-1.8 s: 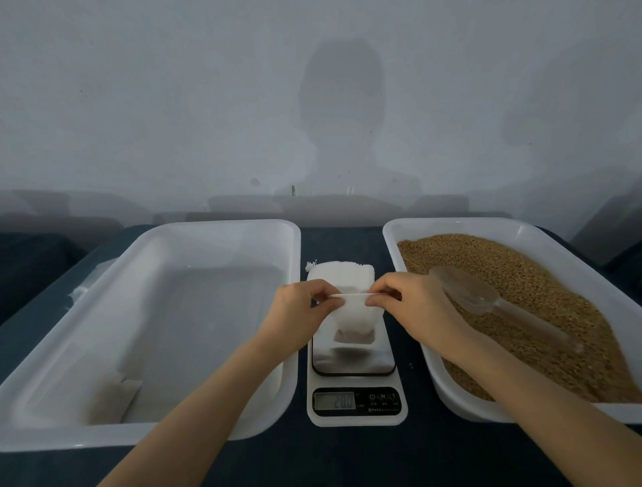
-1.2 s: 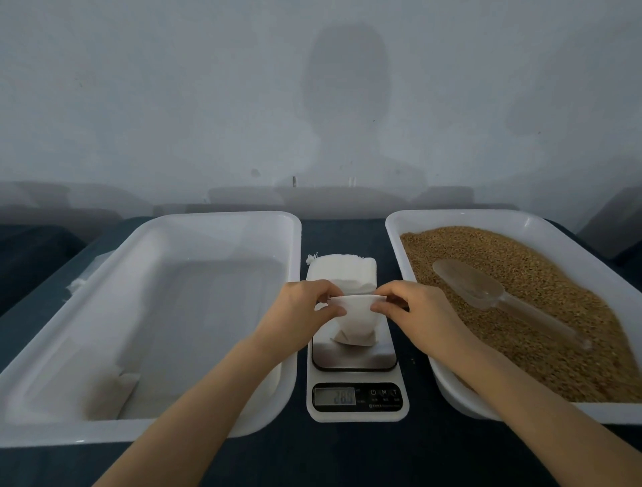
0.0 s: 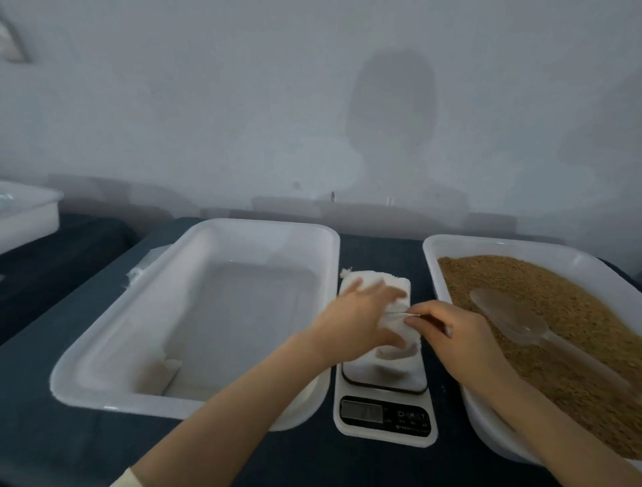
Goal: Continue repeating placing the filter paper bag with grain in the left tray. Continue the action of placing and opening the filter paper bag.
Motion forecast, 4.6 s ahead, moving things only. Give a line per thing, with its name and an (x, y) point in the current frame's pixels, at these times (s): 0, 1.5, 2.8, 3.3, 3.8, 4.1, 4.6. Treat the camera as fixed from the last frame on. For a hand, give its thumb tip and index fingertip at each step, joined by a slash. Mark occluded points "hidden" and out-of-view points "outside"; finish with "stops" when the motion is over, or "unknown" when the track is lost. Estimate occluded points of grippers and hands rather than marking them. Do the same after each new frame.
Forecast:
white filter paper bag: (398, 336) (158, 361) stops
white filter paper bag: hidden hidden (384, 290) (399, 323) (398, 309) (390, 309) (399, 308)
left hand: (404, 336)/(397, 303) (374, 290)/(373, 283) (359, 294)/(364, 289) (405, 311)/(404, 311) (408, 318)/(398, 321) (397, 314)/(400, 319) (398, 311)/(402, 318)
right hand: (406, 321)/(402, 314) (466, 286)/(454, 281) (406, 284)/(394, 288) (398, 297)/(396, 310) (396, 305)/(386, 310) (399, 303)/(391, 307) (397, 306)/(392, 309)

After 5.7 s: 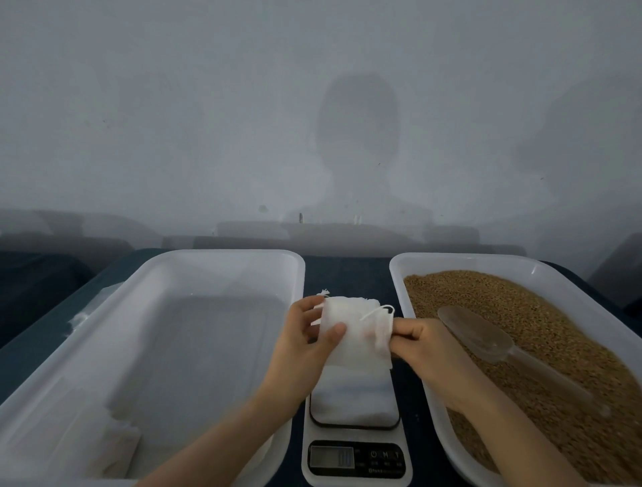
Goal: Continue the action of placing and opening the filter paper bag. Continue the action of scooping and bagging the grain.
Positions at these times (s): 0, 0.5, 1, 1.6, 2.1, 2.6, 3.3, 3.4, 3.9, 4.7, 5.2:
white filter paper bag: (355, 335) (357, 337) (357, 333) (368, 361) stops
clear plastic scoop: (507, 349) (507, 349) (507, 349) (507, 349) (509, 350) (563, 280) (521, 302) (527, 304) (521, 321) (465, 328) (446, 325)
left hand: (345, 324)/(329, 302) (340, 327)/(333, 311) (376, 355)/(356, 295) (386, 371)/(374, 331) (385, 376)/(374, 326) (385, 377)/(374, 325) (384, 377)/(373, 325) (384, 377)/(373, 325) (384, 378)/(374, 328) (376, 375)/(374, 330) (387, 372)/(380, 332)
right hand: (374, 338)/(360, 333) (372, 351)/(358, 342) (378, 339)/(367, 344) (392, 319)/(383, 324) (504, 366)/(514, 358) (568, 281)/(560, 279) (526, 305)/(521, 292) (530, 314)/(525, 298) (530, 337)/(519, 316) (479, 339)/(459, 317) (453, 329)/(431, 316)

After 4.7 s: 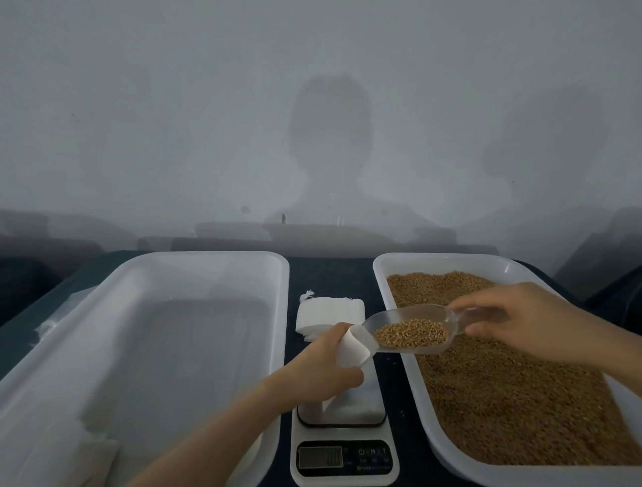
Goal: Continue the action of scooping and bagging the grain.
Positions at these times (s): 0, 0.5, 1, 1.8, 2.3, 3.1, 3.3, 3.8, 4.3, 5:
clear plastic scoop: (448, 324) (431, 322) (417, 307) (386, 293) (483, 279) (465, 336) (467, 334) (482, 319) (468, 340) (475, 329)
left hand: (363, 373)/(361, 330) (374, 370)/(366, 331) (381, 361)/(365, 329) (371, 360)/(359, 329) (370, 364)/(363, 334) stops
right hand: (461, 334)/(443, 314) (437, 326)/(417, 314) (419, 301)/(405, 297) (395, 276)/(394, 289) (483, 293)/(482, 282) (471, 340)/(462, 331) (477, 331)/(464, 310) (502, 336)/(483, 308) (481, 339)/(466, 317) (480, 335)/(475, 314)

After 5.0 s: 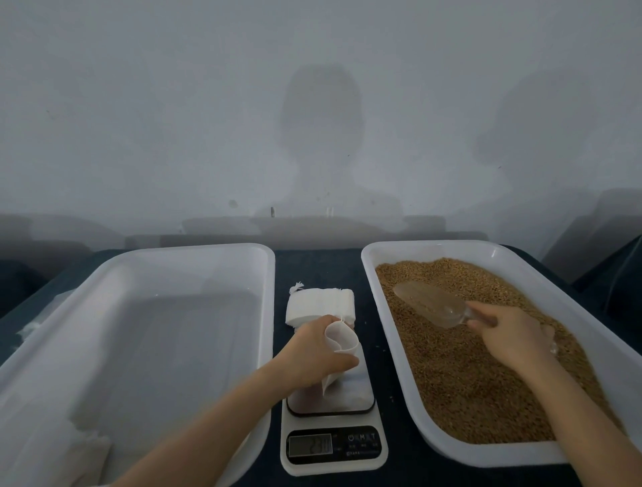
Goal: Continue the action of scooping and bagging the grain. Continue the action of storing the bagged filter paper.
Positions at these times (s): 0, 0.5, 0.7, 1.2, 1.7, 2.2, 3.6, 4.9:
clear plastic scoop: (461, 313) (453, 304) (444, 298) (426, 303) (404, 296) (398, 294) (465, 324) (465, 324)
left hand: (357, 356)/(348, 325) (360, 358)/(349, 324) (359, 358)/(348, 323) (360, 352)/(350, 319) (361, 355)/(355, 329) (360, 355)/(351, 325) (351, 350)/(351, 328) (324, 333)/(320, 332)
right hand: (466, 318)/(461, 298) (454, 314)/(447, 290) (453, 312)/(440, 288) (435, 303)/(416, 288) (408, 287)/(388, 275) (410, 292)/(388, 283) (363, 332)/(340, 329) (352, 326)/(338, 302)

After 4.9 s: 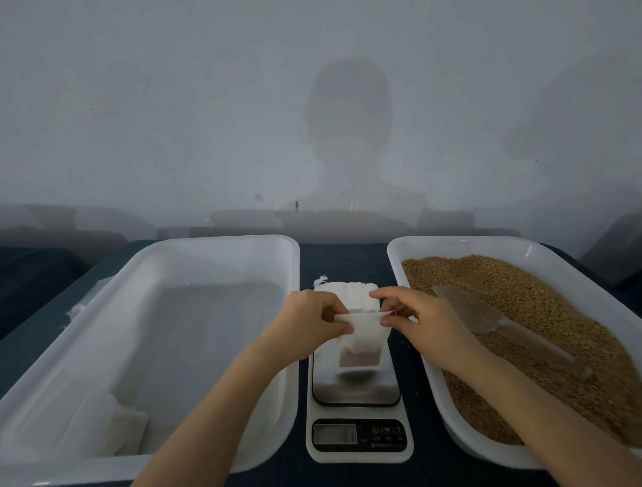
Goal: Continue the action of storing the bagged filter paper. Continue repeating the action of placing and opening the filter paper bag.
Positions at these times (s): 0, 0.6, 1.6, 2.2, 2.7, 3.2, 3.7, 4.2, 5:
white filter paper bag: (361, 338) (357, 346) (356, 344) (356, 343) (359, 332) (152, 389) (121, 425) (117, 418) (117, 418)
left hand: (351, 326)/(347, 324) (350, 334)/(346, 326) (353, 331)/(347, 322) (356, 329)/(349, 328) (359, 324)/(348, 334) (146, 383)/(159, 355) (110, 408)/(119, 349) (307, 299)/(315, 285) (326, 273)/(328, 272)
right hand: (379, 320)/(367, 295) (377, 324)/(364, 298) (379, 323)/(366, 298) (371, 331)/(363, 319) (378, 309)/(369, 300) (399, 295)/(386, 284) (407, 292)/(393, 281) (417, 285)/(406, 274) (420, 280)/(412, 273)

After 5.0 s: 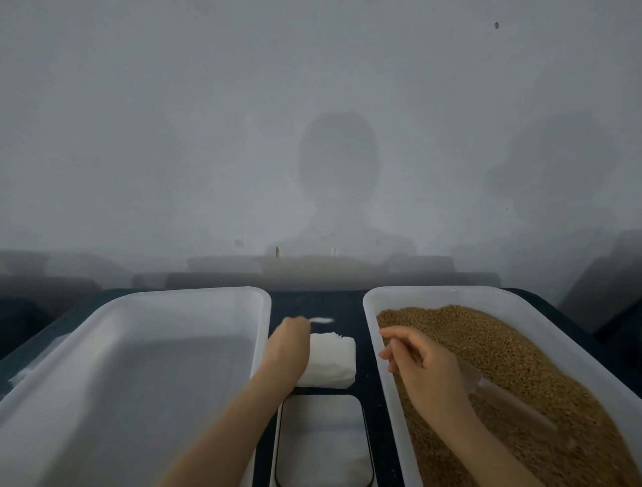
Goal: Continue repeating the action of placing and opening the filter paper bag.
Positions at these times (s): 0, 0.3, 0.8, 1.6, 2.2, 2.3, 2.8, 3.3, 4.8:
white filter paper bag: (319, 320) (319, 325) (317, 361) (334, 381) (346, 377) (347, 377) (328, 362) (346, 382) (329, 422)
left hand: (297, 329)/(300, 327) (299, 330)/(311, 336) (299, 362)/(307, 359) (336, 363)/(335, 365) (336, 370)/(346, 372) (336, 372)/(345, 373) (331, 374)/(318, 340) (370, 416)/(365, 353) (344, 421)/(344, 381)
right hand: (389, 342)/(379, 336) (372, 352)/(364, 341) (343, 380)/(339, 376) (334, 376)/(334, 382) (334, 381)/(333, 390) (334, 381)/(332, 390) (352, 384)/(339, 376) (348, 377)/(354, 401) (362, 370)/(353, 363)

